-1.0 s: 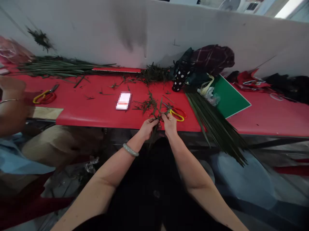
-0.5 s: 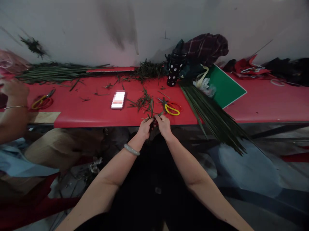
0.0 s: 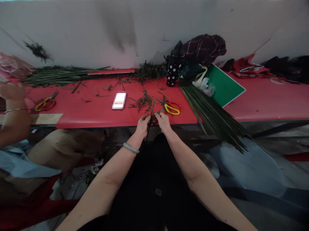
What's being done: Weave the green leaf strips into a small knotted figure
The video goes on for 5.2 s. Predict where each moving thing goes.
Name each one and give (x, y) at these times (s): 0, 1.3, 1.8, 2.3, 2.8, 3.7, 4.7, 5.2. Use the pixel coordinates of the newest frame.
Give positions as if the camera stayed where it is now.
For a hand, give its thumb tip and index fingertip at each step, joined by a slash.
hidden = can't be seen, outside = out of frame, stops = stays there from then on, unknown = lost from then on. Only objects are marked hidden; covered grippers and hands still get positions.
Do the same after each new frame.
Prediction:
partly woven green leaf-strip figure: (151, 117) (149, 107) (146, 109) (140, 111) (149, 108) stops
left hand: (152, 116)/(151, 116) (149, 107)/(148, 107) (151, 108)/(150, 107) (149, 109)/(147, 106) (149, 108)/(149, 109) (149, 108)/(148, 111) (151, 109)/(150, 111) (151, 110)/(149, 111)
right hand: (155, 113)/(155, 116) (152, 108)/(153, 110) (145, 100)/(148, 100) (140, 109)/(139, 110) (150, 107)/(150, 107) (150, 108)/(150, 108) (153, 106)/(153, 112) (152, 106)/(153, 110)

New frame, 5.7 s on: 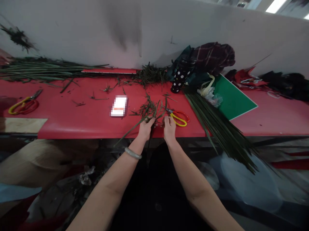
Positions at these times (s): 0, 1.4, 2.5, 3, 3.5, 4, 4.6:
right hand: (165, 116)/(162, 118) (155, 123)/(152, 121) (157, 121)/(153, 121) (159, 121)/(154, 119) (154, 130)/(150, 126) (155, 121)/(152, 118) (151, 132)/(153, 135)

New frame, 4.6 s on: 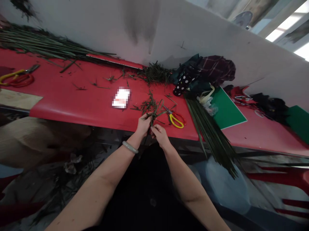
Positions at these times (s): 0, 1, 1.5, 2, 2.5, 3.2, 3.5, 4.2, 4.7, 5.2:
partly woven green leaf-strip figure: (153, 119) (156, 117) (155, 116) (153, 121) (153, 122) (158, 122) (160, 121) (153, 120) stops
left hand: (154, 116)/(153, 113) (156, 118)/(156, 118) (156, 116)/(155, 116) (155, 115)/(153, 116) (154, 114)/(153, 115) (156, 118)/(157, 115) (160, 122)/(160, 119) (154, 117)/(153, 117) (153, 114)/(152, 117) (153, 114)/(151, 116)
right hand: (151, 128)/(152, 132) (157, 116)/(156, 116) (160, 114)/(159, 114) (152, 125)/(153, 122) (153, 129)/(153, 130) (158, 128)/(158, 130) (161, 125)/(161, 127) (155, 132)/(154, 132) (158, 129)/(156, 130) (156, 131)/(155, 133)

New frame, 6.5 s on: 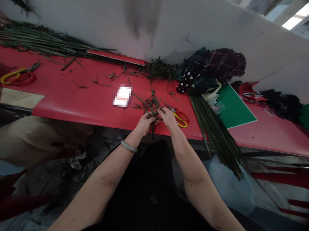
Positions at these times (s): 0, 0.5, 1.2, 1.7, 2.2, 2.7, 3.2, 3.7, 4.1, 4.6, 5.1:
right hand: (159, 110)/(159, 111) (155, 113)/(154, 106) (161, 126)/(158, 123) (168, 113)/(161, 115) (158, 115)/(157, 116) (156, 124)/(154, 123) (160, 128)/(157, 125) (159, 127)/(157, 123) (156, 131)/(153, 129) (159, 117)/(157, 115) (159, 116)/(158, 117)

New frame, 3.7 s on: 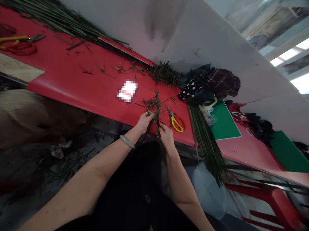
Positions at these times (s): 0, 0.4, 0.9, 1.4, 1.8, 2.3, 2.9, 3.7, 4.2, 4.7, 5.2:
right hand: (159, 127)/(156, 123) (156, 130)/(152, 128) (161, 118)/(159, 116) (161, 116)/(159, 117) (154, 126)/(151, 124) (157, 118)/(156, 112) (159, 117)/(158, 117) (153, 126)/(154, 131) (153, 133)/(153, 136) (160, 114)/(159, 113) (165, 108)/(163, 110)

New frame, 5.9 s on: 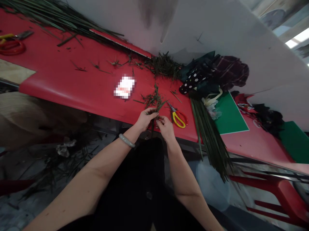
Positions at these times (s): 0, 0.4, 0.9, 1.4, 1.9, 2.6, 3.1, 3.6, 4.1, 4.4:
left hand: (159, 114)/(157, 110) (162, 113)/(162, 115) (164, 117)/(162, 118) (161, 114)/(158, 114) (159, 115)/(158, 113) (158, 112)/(157, 113) (160, 115)/(159, 112) (161, 118)/(159, 118) (158, 111)/(159, 116) (162, 115)/(163, 117)
right hand: (157, 120)/(158, 118) (163, 120)/(161, 118) (162, 122)/(159, 120) (164, 123)/(162, 121) (162, 122)/(160, 121) (161, 120)/(159, 120) (161, 121)/(160, 124) (159, 114)/(157, 117) (172, 114)/(168, 115) (166, 113)/(163, 114)

